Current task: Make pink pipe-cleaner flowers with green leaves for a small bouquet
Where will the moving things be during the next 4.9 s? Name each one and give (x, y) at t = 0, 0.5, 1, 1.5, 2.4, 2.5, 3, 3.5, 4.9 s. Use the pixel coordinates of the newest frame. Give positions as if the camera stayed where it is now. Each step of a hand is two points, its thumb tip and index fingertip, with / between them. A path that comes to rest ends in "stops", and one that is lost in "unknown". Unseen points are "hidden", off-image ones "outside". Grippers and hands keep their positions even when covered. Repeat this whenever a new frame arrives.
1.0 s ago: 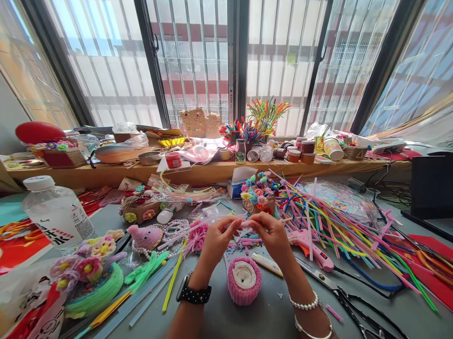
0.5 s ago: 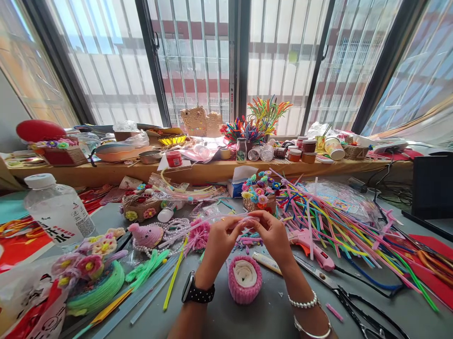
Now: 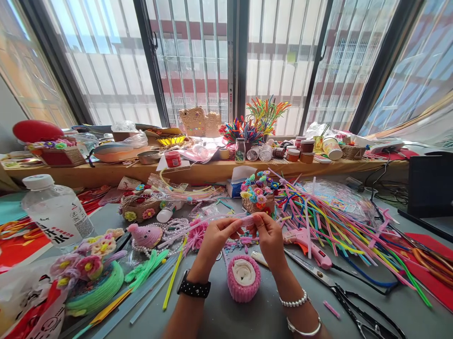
light pink pipe cleaner: (247, 219) (245, 220) (245, 222) (235, 215) (153, 236) (153, 237) (153, 243) (153, 249) (153, 249)
light pink pipe cleaner: hidden hidden hidden hidden hidden hidden (176, 215) (266, 219) (296, 247)
thin gold twist tie: hidden hidden hidden (254, 220) (270, 221) (271, 221) (280, 221) hidden hidden
left hand: (243, 222)/(246, 231) (243, 222)/(245, 231) (243, 222)/(241, 238) (226, 222)/(231, 218) (156, 244)/(149, 235) (169, 245)/(169, 233) (156, 236)/(155, 235) (217, 259)/(220, 260) (228, 216)/(230, 221)
right hand: (256, 216)/(250, 225) (254, 218)/(249, 223) (256, 217)/(252, 225) (262, 214)/(255, 222) (264, 214)/(260, 226) (264, 214)/(260, 226) (257, 216)/(256, 229) (259, 220)/(253, 227) (315, 207)/(325, 210)

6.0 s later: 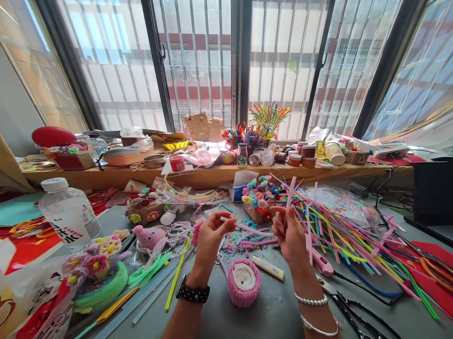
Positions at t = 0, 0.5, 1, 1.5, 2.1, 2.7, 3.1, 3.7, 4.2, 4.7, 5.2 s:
light pink pipe cleaner: (269, 234) (241, 227) (238, 229) (238, 225) (242, 223) (268, 218) (271, 218) (264, 228) (256, 239) (258, 234) (255, 218)
left hand: (235, 220)/(231, 217) (229, 219)/(229, 210) (231, 220)/(233, 226) (225, 219)/(227, 216) (227, 220)/(227, 219) (240, 223)/(237, 226) (248, 233)/(250, 231) (255, 245)/(255, 254) (255, 250)/(262, 260) (254, 245)/(254, 259) (250, 234)/(245, 251)
right hand: (290, 208)/(274, 210) (249, 232)/(240, 241) (247, 237)/(240, 247) (250, 228)/(248, 241) (256, 221)/(258, 237) (263, 226)/(258, 212) (256, 225)/(252, 227) (280, 211)/(276, 211) (267, 219)/(264, 222) (268, 220)/(265, 224) (249, 227)/(244, 228)

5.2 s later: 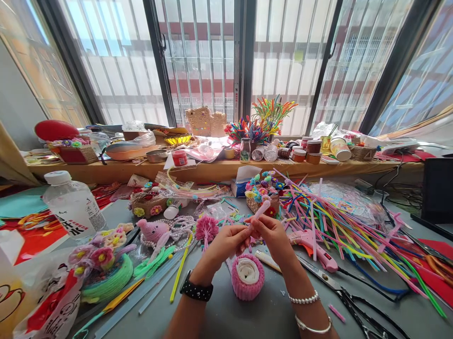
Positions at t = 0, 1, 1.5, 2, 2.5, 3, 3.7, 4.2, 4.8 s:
light pink pipe cleaner: (259, 213) (269, 204) (280, 203) (284, 201) (266, 204) (257, 207) (245, 220) stops
left hand: (254, 228)/(249, 246) (247, 227)/(250, 225) (258, 230)/(260, 230) (256, 219)/(260, 218) (244, 215)/(239, 206) (242, 214)/(239, 205) (239, 216)/(242, 211) (239, 217)/(237, 218) (237, 214)/(236, 216)
right hand: (253, 221)/(248, 223) (263, 213)/(264, 214) (273, 209)/(273, 211) (275, 208)/(275, 210) (263, 213)/(264, 212) (261, 216)/(255, 214) (254, 223)/(242, 216) (245, 229)/(244, 215) (249, 224)/(244, 220)

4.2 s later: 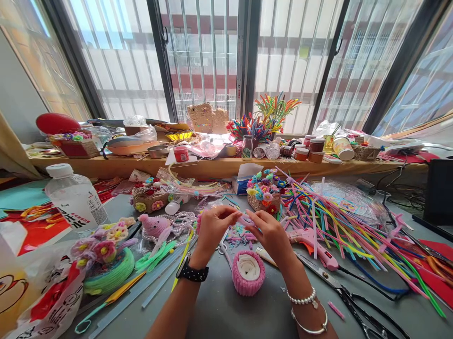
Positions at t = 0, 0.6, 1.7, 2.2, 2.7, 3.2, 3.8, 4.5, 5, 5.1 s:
light pink pipe cleaner: (243, 219) (244, 217) (250, 213) (253, 220) (232, 203) (230, 202) (234, 203) (251, 217) (254, 215) (244, 208)
thin gold twist tie: hidden hidden hidden hidden hidden (272, 203) (252, 211) (257, 213) (266, 215) (268, 216)
left hand: (241, 214)/(239, 215) (239, 211)/(238, 213) (245, 217)/(246, 215) (253, 224)/(252, 227) (237, 208)/(236, 208) (233, 205)/(234, 205) (237, 207)/(237, 207) (254, 222)/(251, 227) (249, 213)/(251, 216) (240, 207)/(245, 208)
right hand: (247, 227)/(245, 212) (250, 221)/(246, 218) (260, 216)/(250, 209) (257, 219)/(251, 214) (261, 223)/(256, 226) (274, 207)/(272, 201) (261, 213)/(257, 213) (261, 216)/(259, 215) (259, 216)/(258, 212) (260, 217)/(259, 216)

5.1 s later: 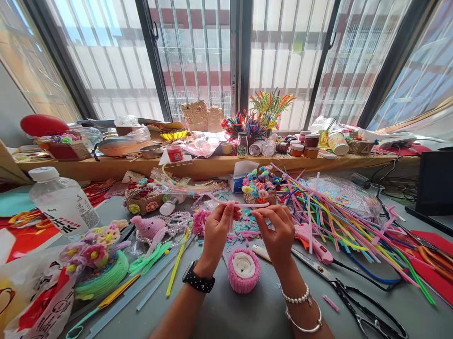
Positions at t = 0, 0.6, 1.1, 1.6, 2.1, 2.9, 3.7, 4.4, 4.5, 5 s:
light pink pipe cleaner: (237, 206) (248, 210) (247, 211) (247, 210) (249, 211) (247, 211) (255, 213) (257, 211) (255, 212) (261, 214)
thin gold twist tie: (262, 213) (273, 215) (273, 215) hidden hidden hidden (277, 215) (280, 214) stops
left hand: (234, 206)/(239, 206) (244, 212)/(249, 216) (246, 212)/(250, 221) (246, 213)/(244, 226) (242, 213)/(247, 220) (245, 223)/(243, 235) (251, 222)/(246, 222) (249, 222)/(244, 228) (249, 221)/(245, 228) (250, 225)/(252, 232)
right hand: (254, 214)/(252, 214) (252, 212)/(251, 211) (251, 213)/(250, 214) (253, 211)/(251, 213) (255, 209)/(251, 213) (246, 218)/(242, 222) (257, 207)/(255, 211) (260, 206)/(258, 211) (260, 207)/(257, 210) (255, 221)/(251, 216)

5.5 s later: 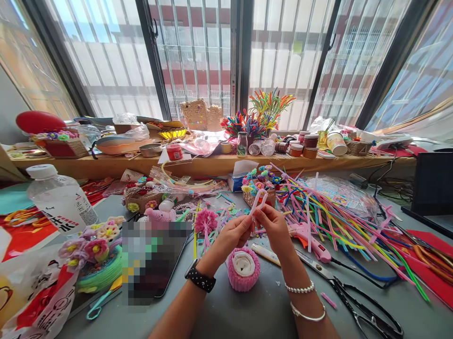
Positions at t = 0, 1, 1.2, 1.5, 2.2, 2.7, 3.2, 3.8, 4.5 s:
light pink pipe cleaner: (256, 206) (251, 208) (252, 207) (251, 206) (247, 208) (248, 209) (250, 208) (256, 209) (252, 211)
left hand: (252, 216)/(250, 232) (247, 211)/(247, 223) (243, 210)/(246, 211) (247, 214)/(247, 215) (243, 214)/(248, 213) (244, 216)/(247, 218) (248, 217)/(249, 225) (253, 224)/(253, 235) (248, 219)/(244, 221)
right hand: (256, 211)/(255, 218) (254, 210)/(253, 215) (249, 213)/(248, 211) (253, 211)/(252, 210) (248, 213)/(247, 216) (250, 213)/(250, 217) (252, 212)/(254, 217) (255, 213)/(249, 215) (259, 207)/(263, 217)

